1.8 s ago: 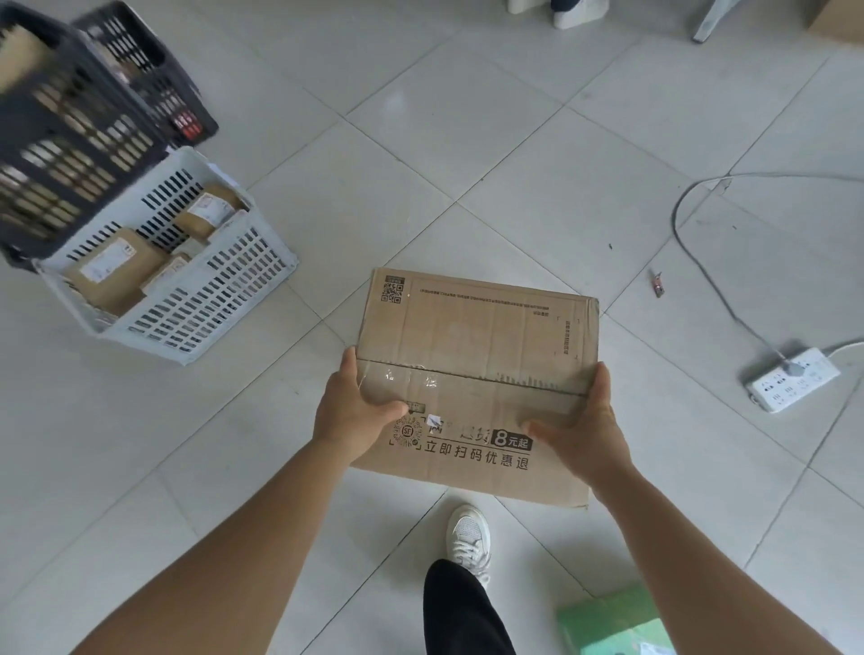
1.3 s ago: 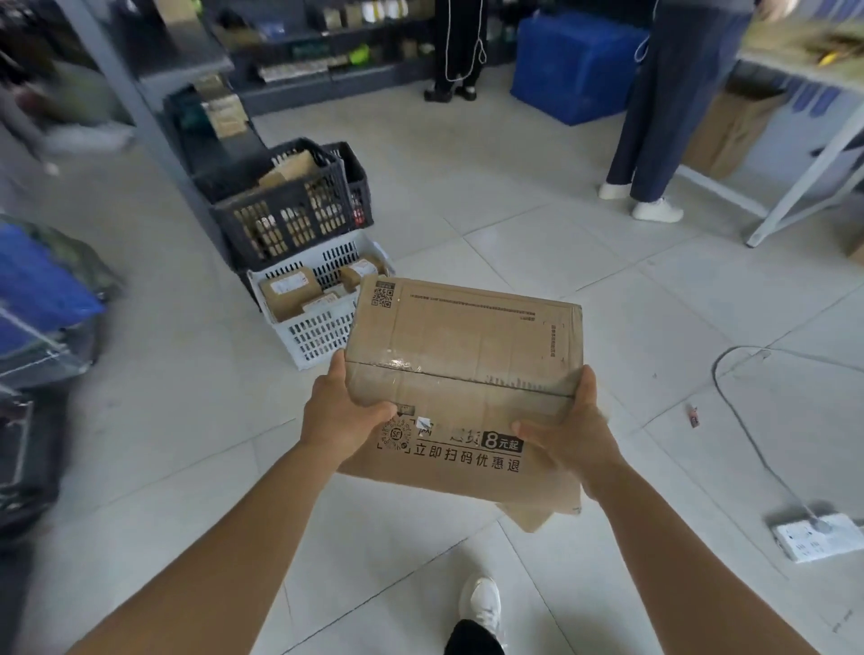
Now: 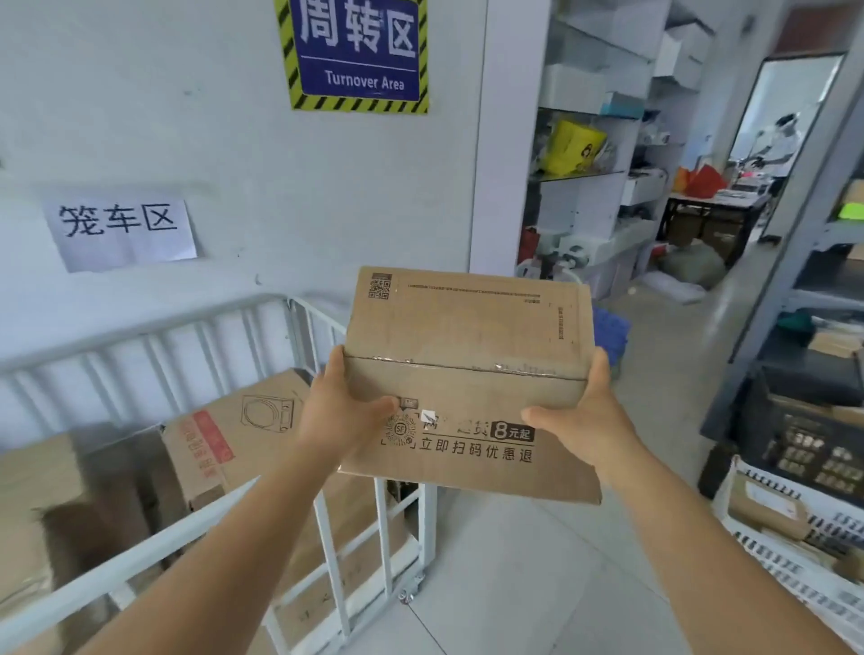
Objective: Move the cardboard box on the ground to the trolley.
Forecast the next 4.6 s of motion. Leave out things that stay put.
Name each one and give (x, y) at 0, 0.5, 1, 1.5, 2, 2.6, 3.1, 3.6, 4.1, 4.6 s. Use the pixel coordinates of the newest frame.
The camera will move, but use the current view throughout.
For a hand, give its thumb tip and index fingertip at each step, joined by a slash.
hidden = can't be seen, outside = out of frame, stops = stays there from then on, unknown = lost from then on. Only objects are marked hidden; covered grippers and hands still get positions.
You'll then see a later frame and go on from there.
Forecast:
SF cardboard box with QR codes: (468, 378) (298, 331) (251, 345) (245, 362) (255, 390) (257, 391) (254, 390) (254, 390) hidden hidden
left hand: (403, 401)/(355, 348) (225, 349)/(178, 315) (207, 353)/(164, 343) (217, 362)/(181, 357) (229, 386)/(193, 387) (233, 389)/(200, 382) (265, 377)/(252, 353) (337, 389)/(341, 352) (494, 494)/(516, 448) outside
right hand: (522, 414)/(573, 355) (327, 341)/(370, 293) (281, 329)/(309, 295) (270, 341)/(292, 312) (274, 364)/(294, 341) (276, 369)/(296, 344) (293, 364)/(300, 329) (362, 394)/(390, 357) (520, 533)/(576, 503) outside

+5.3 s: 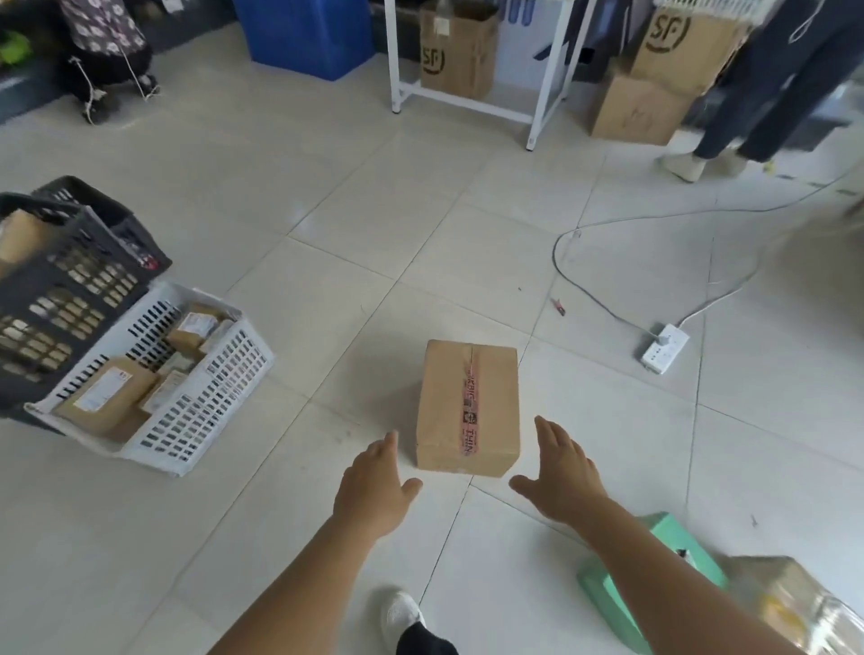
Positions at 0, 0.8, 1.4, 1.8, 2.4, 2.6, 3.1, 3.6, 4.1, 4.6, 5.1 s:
cardboard box with pink printed tape: (468, 406) (468, 406) (471, 407) (463, 405) (419, 364) (382, 353) (255, 371) outside hidden hidden hidden
left hand: (418, 470)/(391, 423) (439, 395)/(414, 376) (449, 397)/(418, 378) (438, 397)/(405, 378) (379, 364)/(327, 346) (334, 357)/(271, 339) (188, 410)/(104, 411) outside unknown
right hand: (510, 474)/(538, 412) (488, 395)/(516, 374) (491, 408)/(516, 391) (484, 406)/(508, 385) (449, 362)/(474, 329) (416, 345)/(445, 304) (295, 337)/(317, 268) outside unknown

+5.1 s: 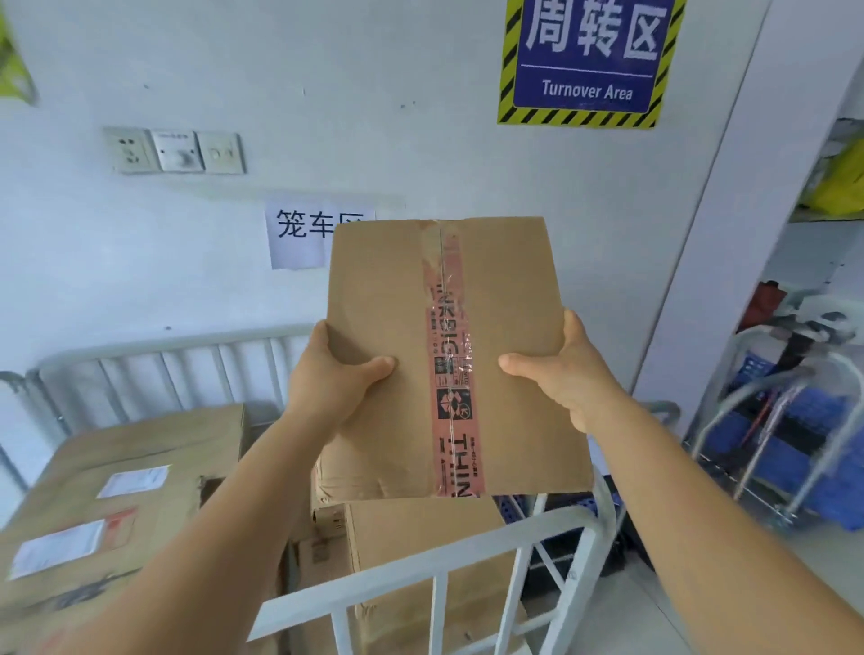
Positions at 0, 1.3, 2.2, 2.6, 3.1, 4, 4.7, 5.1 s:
cardboard box with pink printed tape: (450, 359) (448, 443) (457, 450) stops
left hand: (396, 357)/(351, 332) (416, 433)/(377, 427) (338, 493)/(295, 448) (232, 605)/(151, 561) outside unknown
right hand: (500, 361)/(539, 319) (470, 430)/(486, 416) (386, 481)/(397, 412) (268, 584)/(264, 487) outside unknown

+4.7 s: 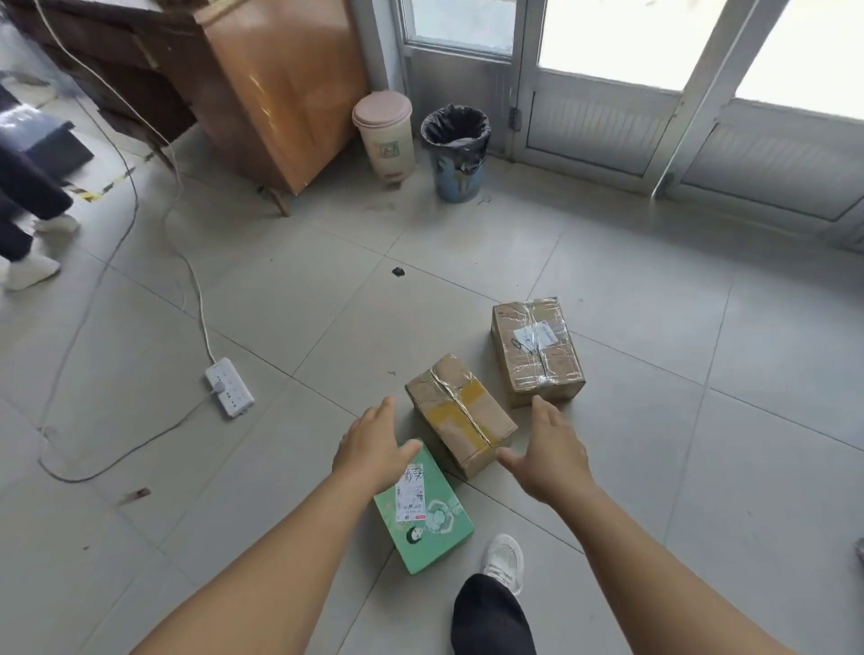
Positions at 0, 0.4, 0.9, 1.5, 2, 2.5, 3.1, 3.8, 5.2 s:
cardboard box with yellow tape: (460, 413) (460, 413) (466, 414) (468, 421) (523, 398) (627, 427) hidden hidden hidden
left hand: (419, 434)/(387, 390) (424, 388)/(402, 357) (430, 393)/(419, 365) (435, 395)/(428, 367) (479, 373)/(459, 336) (560, 389)/(541, 332) outside unknown
right hand: (494, 441)/(540, 389) (486, 411)/(528, 384) (462, 441)/(497, 433) (470, 439)/(519, 435) (545, 423)/(609, 410) (676, 482)/(812, 483) unknown

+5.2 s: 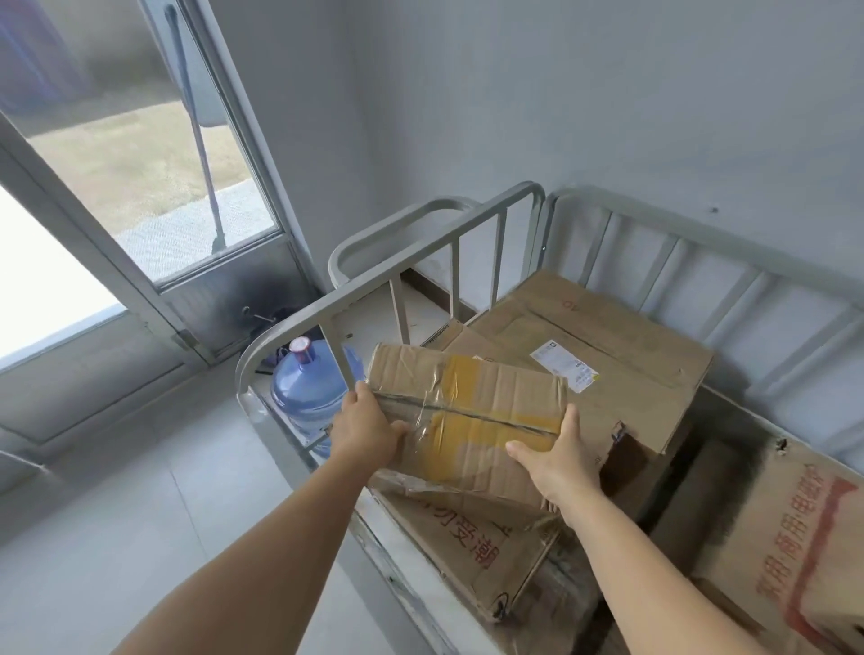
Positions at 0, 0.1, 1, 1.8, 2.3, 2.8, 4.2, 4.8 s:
cardboard box with yellow tape: (463, 425) (458, 419) (433, 511) stops
left hand: (407, 421)/(369, 392) (402, 410)/(368, 384) (214, 506)/(156, 444) unknown
right hand: (510, 438)/(575, 401) (503, 422)/(567, 388) (299, 476)/(330, 387) unknown

